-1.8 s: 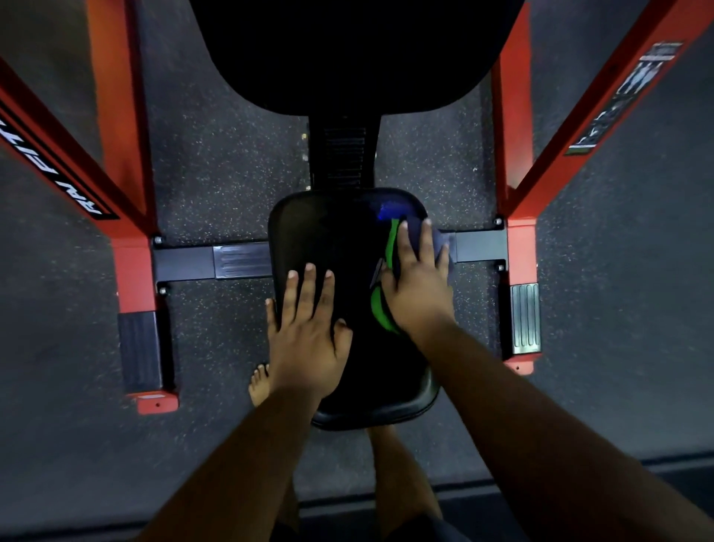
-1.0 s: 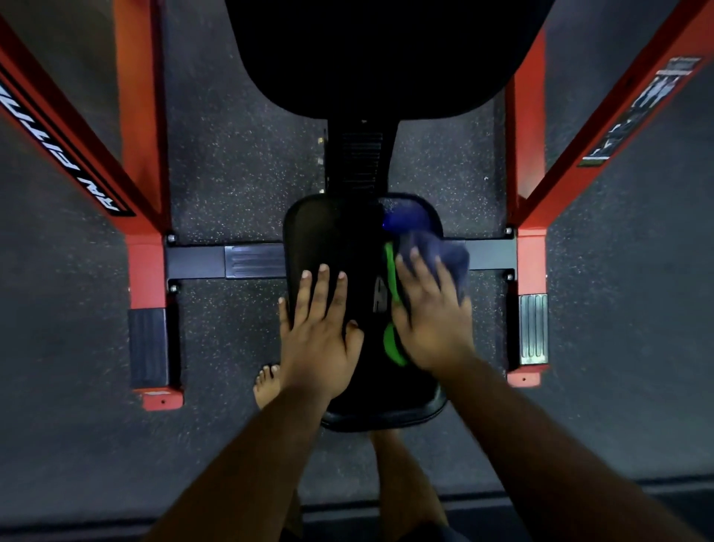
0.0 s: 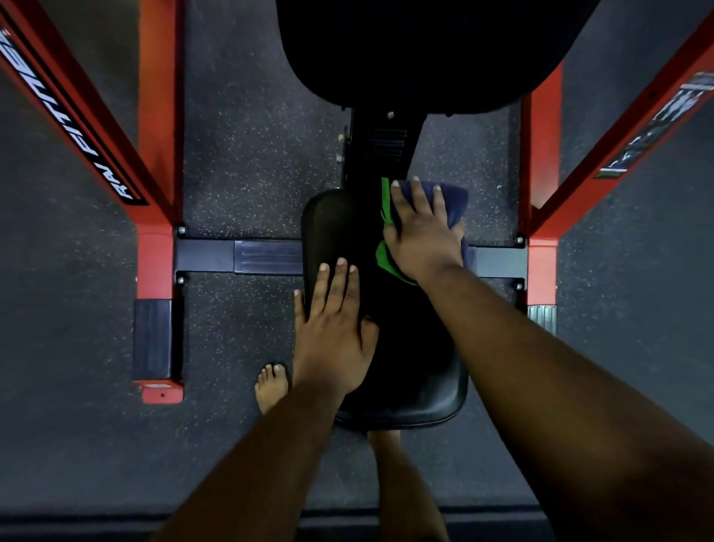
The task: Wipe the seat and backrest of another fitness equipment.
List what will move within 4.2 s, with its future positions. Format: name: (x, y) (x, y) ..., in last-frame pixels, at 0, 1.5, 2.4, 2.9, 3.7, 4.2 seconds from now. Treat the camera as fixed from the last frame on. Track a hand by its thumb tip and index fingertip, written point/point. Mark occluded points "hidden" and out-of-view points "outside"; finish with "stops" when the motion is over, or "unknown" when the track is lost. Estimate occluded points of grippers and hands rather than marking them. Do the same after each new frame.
green and gray cleaning cloth: (422, 224) (346, 221) (399, 377) (450, 352) (442, 233) (438, 248)
left hand: (366, 316)/(351, 268) (323, 340)/(303, 297) (332, 341)/(311, 296) (391, 309)/(368, 256) (392, 311)/(374, 260) (390, 310)/(373, 259)
right hand: (389, 227)/(396, 185) (309, 220)/(314, 180) (366, 406)/(372, 349) (423, 355)/(442, 306) (433, 226)/(452, 188) (426, 246)/(438, 204)

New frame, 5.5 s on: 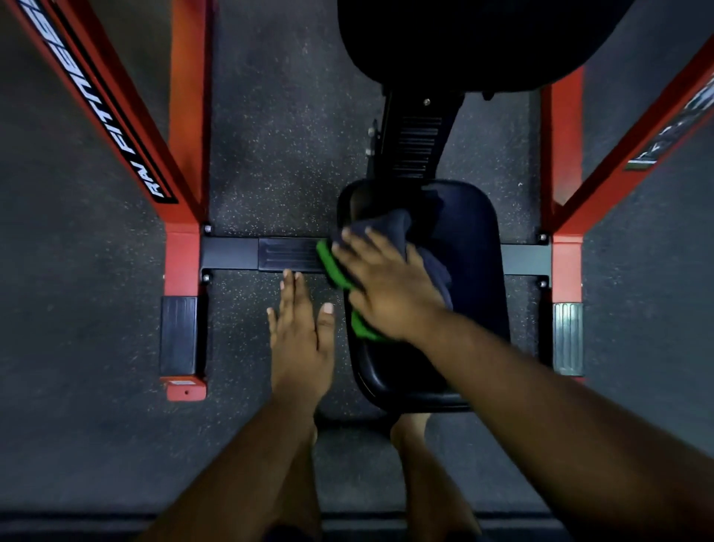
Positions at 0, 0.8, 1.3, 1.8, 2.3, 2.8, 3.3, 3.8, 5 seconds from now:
green and gray cleaning cloth: (382, 270) (445, 377) (477, 359) (474, 215) (469, 214) (421, 300) (399, 311) (497, 446) hidden
left hand: (324, 305)/(297, 274) (366, 313)/(343, 272) (401, 312)/(380, 267) (432, 306)/(409, 255) (423, 305)/(404, 249) (369, 332)/(343, 286) (346, 347)/(317, 300) (500, 414)/(456, 367) unknown
right hand: (351, 287)/(340, 236) (421, 429)/(408, 366) (444, 372)/(460, 316) (457, 205)/(469, 170) (446, 211)/(454, 174) (398, 317)/(378, 265) (364, 330)/(345, 283) (505, 462)/(467, 337) unknown

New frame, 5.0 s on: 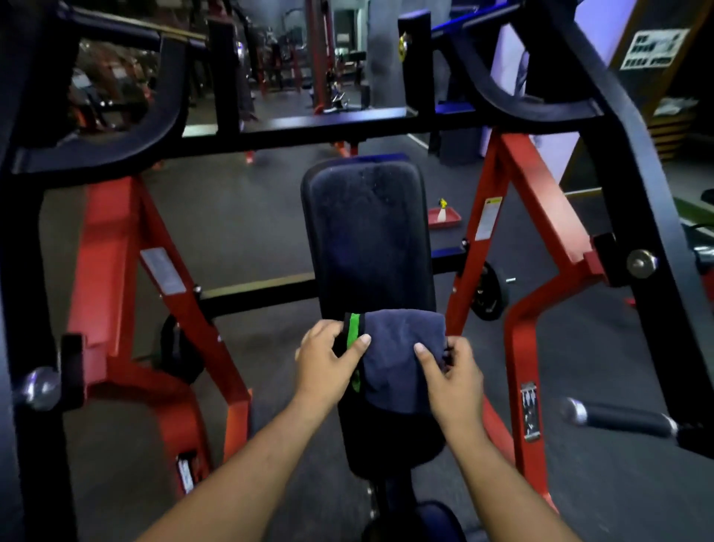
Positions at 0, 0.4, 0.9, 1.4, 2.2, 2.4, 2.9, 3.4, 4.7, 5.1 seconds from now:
green and gray cleaning cloth: (395, 358) (361, 216) (365, 195) (401, 180) (403, 198) (395, 196) (355, 187) (333, 217) (417, 283) (403, 241)
left hand: (365, 333)/(353, 339) (337, 199)/(322, 205) (332, 168)/(326, 138) (360, 190)/(353, 155) (359, 191)/(352, 155) (356, 189)/(350, 152) (311, 210)/(301, 175) (301, 191)/(289, 158) (364, 211)/(364, 167) (357, 213)/(365, 173)
right hand: (419, 347)/(434, 350) (385, 201)/(402, 200) (328, 202)/(332, 160) (380, 162)/(390, 139) (382, 195)/(398, 165) (370, 189)/(387, 163) (325, 181)/(340, 153) (302, 233)/(302, 208) (410, 276)/(428, 257) (382, 225)/(407, 204)

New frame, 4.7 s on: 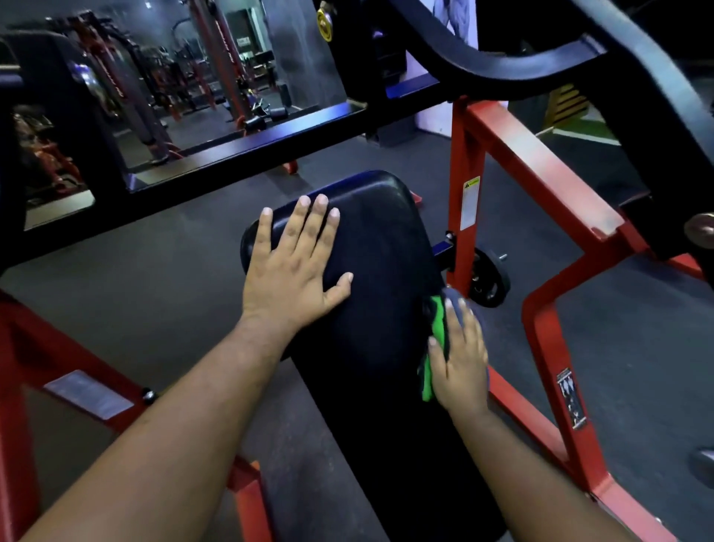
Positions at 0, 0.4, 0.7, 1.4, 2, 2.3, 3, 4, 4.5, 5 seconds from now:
green and gray cleaning cloth: (444, 341) (413, 294) (428, 342) (408, 361) (349, 371) (434, 431) (477, 435) (463, 510) outside outside
left hand: (346, 270)/(328, 207) (339, 277)/(333, 216) (335, 274)/(339, 221) (329, 315)/(337, 257) (326, 291)/(338, 251) (362, 324)/(380, 278) (431, 428)/(461, 389) (443, 435)/(468, 389) stops
right hand: (432, 334)/(447, 298) (376, 279)/(402, 240) (399, 345)/(419, 321) (360, 370)/(391, 320) (306, 375)/(319, 339) (412, 413)/(434, 386) (465, 405)/(481, 387) (448, 491)/(477, 473) (464, 537)/(478, 536) (439, 531)/(464, 522)

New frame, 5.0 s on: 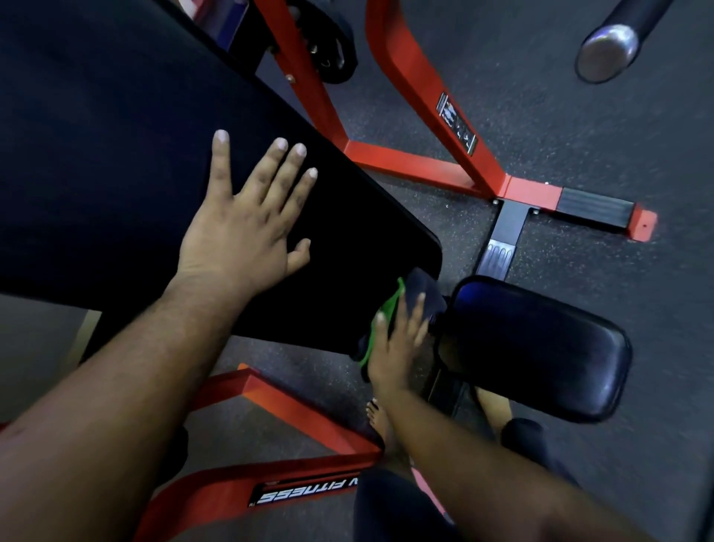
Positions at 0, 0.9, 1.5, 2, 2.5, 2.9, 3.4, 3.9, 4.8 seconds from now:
green and gray cleaning cloth: (402, 315) (391, 260) (303, 286) (300, 182) (220, 133) (188, 115) outside outside outside
left hand: (320, 236)/(317, 158) (313, 236)/(312, 160) (234, 248)/(212, 163) (23, 196)/outside (27, 189)/outside (22, 189)/outside outside outside outside
right hand: (381, 316)/(399, 293) (361, 255)/(382, 221) (280, 317)/(288, 262) (295, 231)/(265, 179) (181, 149)/(148, 83) (188, 197)/(147, 104) outside outside outside

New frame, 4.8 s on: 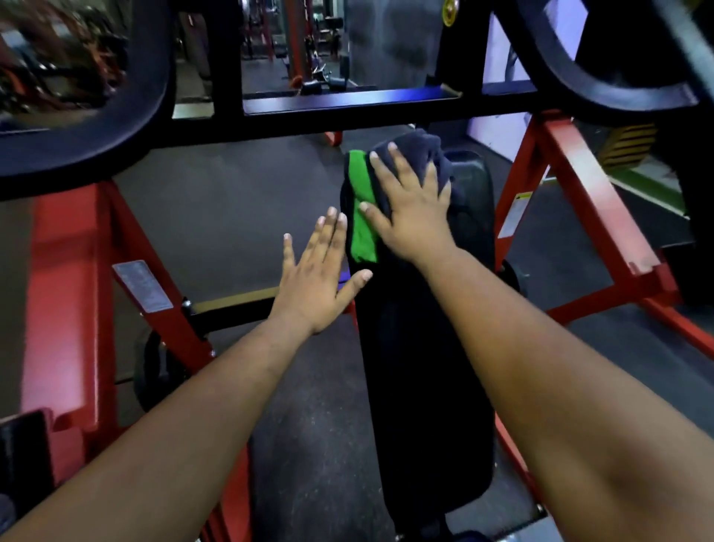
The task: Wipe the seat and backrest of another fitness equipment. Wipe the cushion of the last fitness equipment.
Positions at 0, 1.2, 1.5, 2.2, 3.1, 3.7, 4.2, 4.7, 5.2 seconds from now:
green and gray cleaning cloth: (395, 190) (411, 489) (412, 512) outside outside outside outside outside outside
left hand: (365, 270)/(338, 215) (381, 452)/(375, 398) (390, 467)/(371, 409) outside outside outside outside outside outside
right hand: (367, 200)/(380, 152) (408, 505)/(385, 483) (409, 525)/(389, 495) outside outside outside outside outside outside

